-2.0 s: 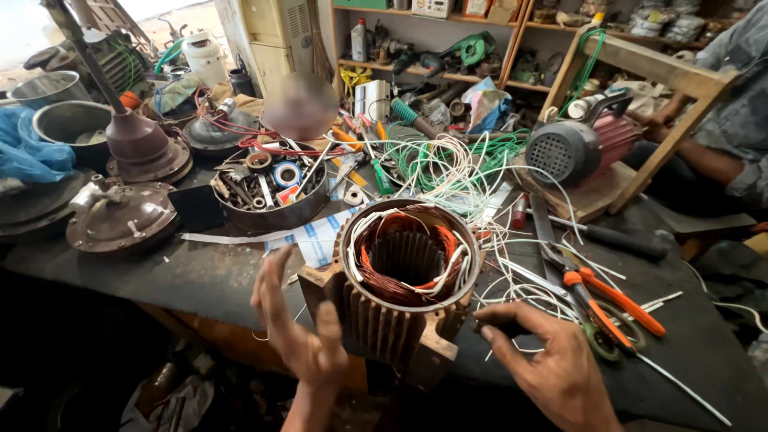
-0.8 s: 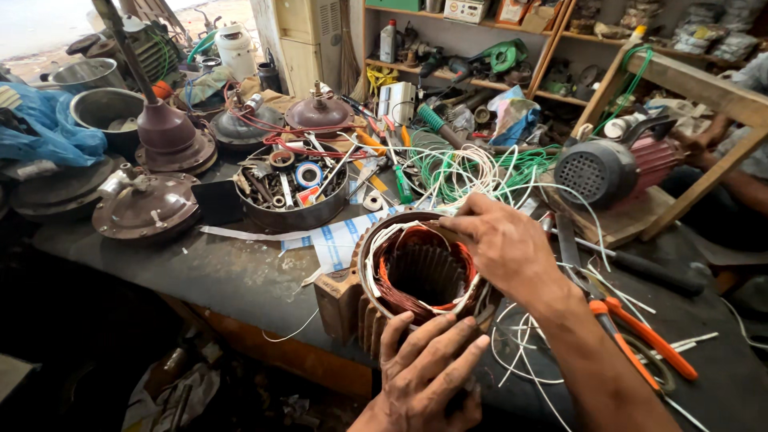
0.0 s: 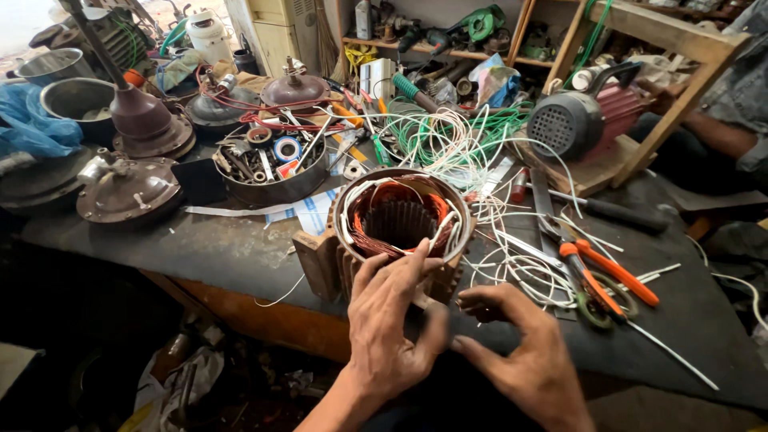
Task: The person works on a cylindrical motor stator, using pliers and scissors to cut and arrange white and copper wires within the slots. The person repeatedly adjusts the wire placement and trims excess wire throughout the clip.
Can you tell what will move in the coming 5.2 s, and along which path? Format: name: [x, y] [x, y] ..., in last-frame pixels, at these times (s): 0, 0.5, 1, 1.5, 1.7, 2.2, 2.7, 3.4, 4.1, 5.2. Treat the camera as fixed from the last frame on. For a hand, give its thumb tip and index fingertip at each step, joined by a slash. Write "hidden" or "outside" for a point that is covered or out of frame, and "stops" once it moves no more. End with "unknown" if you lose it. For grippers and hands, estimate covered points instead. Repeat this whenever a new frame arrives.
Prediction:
thin copper lead wire: hidden [473, 273] hidden hidden hidden hidden [459, 280] [469, 288] [483, 288] [541, 315]
left hand: [438, 310]/[422, 238] [454, 298]/[477, 232] [456, 300]/[475, 233] [457, 308]/[475, 244] [459, 308]/[475, 246] [454, 309]/[460, 250] [450, 291]/[418, 241] [447, 293]/[409, 235] [451, 294]/[417, 237] [478, 293]/[474, 237]
right hand: [463, 330]/[464, 297] [486, 287]/[482, 270] [474, 314]/[471, 294] [466, 324]/[490, 305] [458, 313]/[473, 291] [463, 320]/[469, 297] [463, 278]/[478, 274] [493, 317]/[501, 290] [567, 301]/[576, 264] [617, 343]/[636, 342]

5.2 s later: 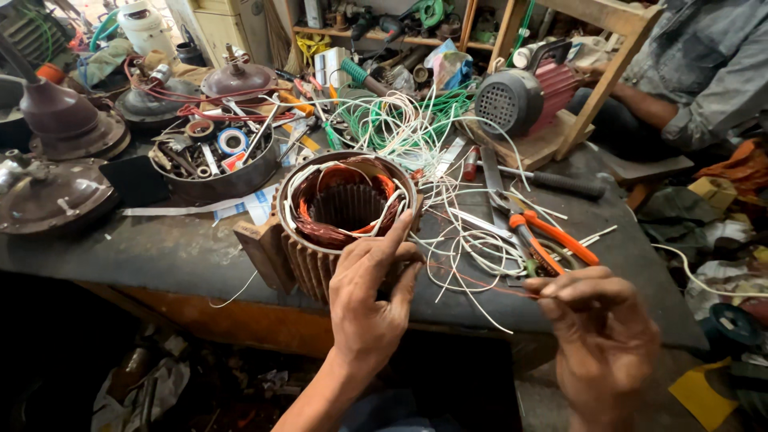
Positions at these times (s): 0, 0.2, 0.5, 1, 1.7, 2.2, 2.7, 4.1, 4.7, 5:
thin copper lead wire: [474, 281] [471, 289] [466, 272] [458, 277] [423, 264] [416, 244] [391, 201] [429, 244] [467, 253] [463, 249]
white insulation sleeve: [472, 298] [472, 298] [472, 298] [472, 298] [472, 298] [472, 298] [472, 298] [472, 298] [472, 298] [463, 272]
left hand: [416, 266]/[404, 210] [419, 266]/[409, 212] [422, 267]/[414, 214] [421, 268]/[407, 213] [422, 270]/[407, 209] [390, 242]/[390, 156] [362, 201]/[340, 111] [417, 251]/[411, 174] [430, 254]/[433, 189] [428, 255]/[431, 188]
right hand: [544, 301]/[559, 297] [521, 307]/[530, 298] [515, 298]/[513, 278] [552, 287]/[565, 274] [435, 274]/[431, 258] [433, 267]/[433, 253] [431, 210]/[425, 189] [446, 247]/[446, 231] [554, 290]/[556, 279] [453, 304]/[451, 283]

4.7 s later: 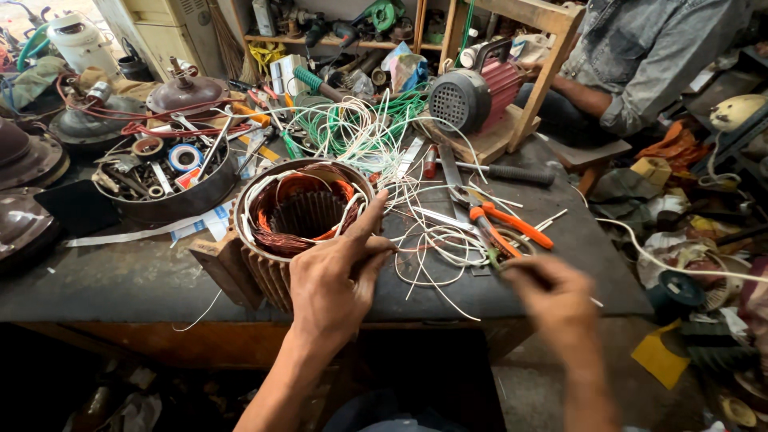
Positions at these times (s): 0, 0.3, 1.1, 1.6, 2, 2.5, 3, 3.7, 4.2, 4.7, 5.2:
thin copper lead wire: [420, 248] [417, 246] [394, 219] hidden hidden hidden hidden hidden hidden hidden hidden
white insulation sleeve: [438, 288] [425, 268] [449, 303] [474, 89] [498, 71] [371, 216] [331, 225] [322, 229] [333, 216] [343, 199] [361, 170]
left hand: [388, 253]/[381, 190] [385, 255]/[379, 190] [360, 231]/[351, 162] [337, 210]/[308, 143] [313, 221]/[281, 140] [294, 215]/[264, 140] [297, 216]/[268, 143] [298, 220]/[271, 145] [303, 230]/[289, 160] [309, 235]/[293, 165] [312, 240]/[295, 169]
right hand: [511, 275]/[512, 265] [420, 300]/[416, 280] [452, 302]/[440, 286] [493, 83]/[492, 74] [481, 104]/[488, 90] [378, 235]/[365, 221] [363, 236]/[343, 219] [366, 242]/[337, 226] [350, 226]/[337, 214] [349, 206]/[364, 179] [398, 157]/[389, 134]

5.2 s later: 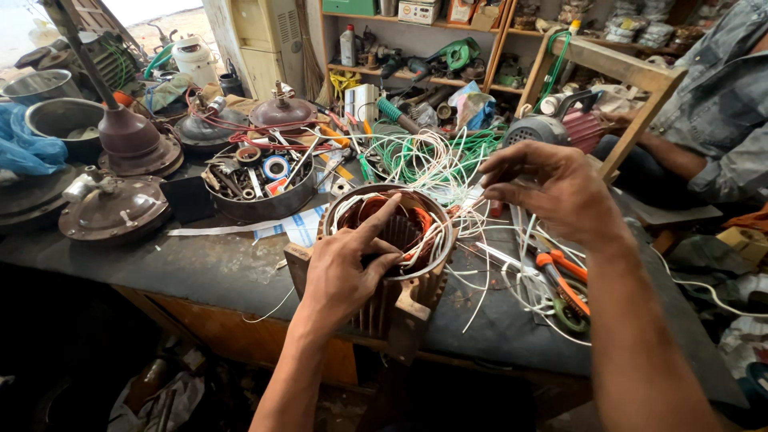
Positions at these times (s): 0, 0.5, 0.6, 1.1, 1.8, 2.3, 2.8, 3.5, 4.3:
white insulation sleeve: [468, 203] [476, 202] [476, 205] [480, 212] [490, 222] [493, 222] [492, 225] [557, 215] [530, 239]
orange-handled pliers: [558, 268] [558, 268] [558, 268] [558, 268] [558, 268] [558, 268] [558, 268] [558, 268] [594, 232]
left hand: [398, 259]/[397, 192] [397, 259]/[395, 194] [396, 258]/[395, 194] [396, 255]/[392, 194] [397, 256]/[394, 195] [396, 255]/[393, 195] [396, 257]/[393, 195] [396, 255]/[394, 199] [394, 251]/[391, 207]
right hand: [495, 195]/[488, 172] [502, 195]/[494, 174] [504, 195]/[497, 174] [501, 206]/[499, 180] [507, 220]/[515, 169] [513, 218]/[524, 173] [519, 219]/[521, 188] [584, 228]/[593, 205] [545, 264]/[544, 239]

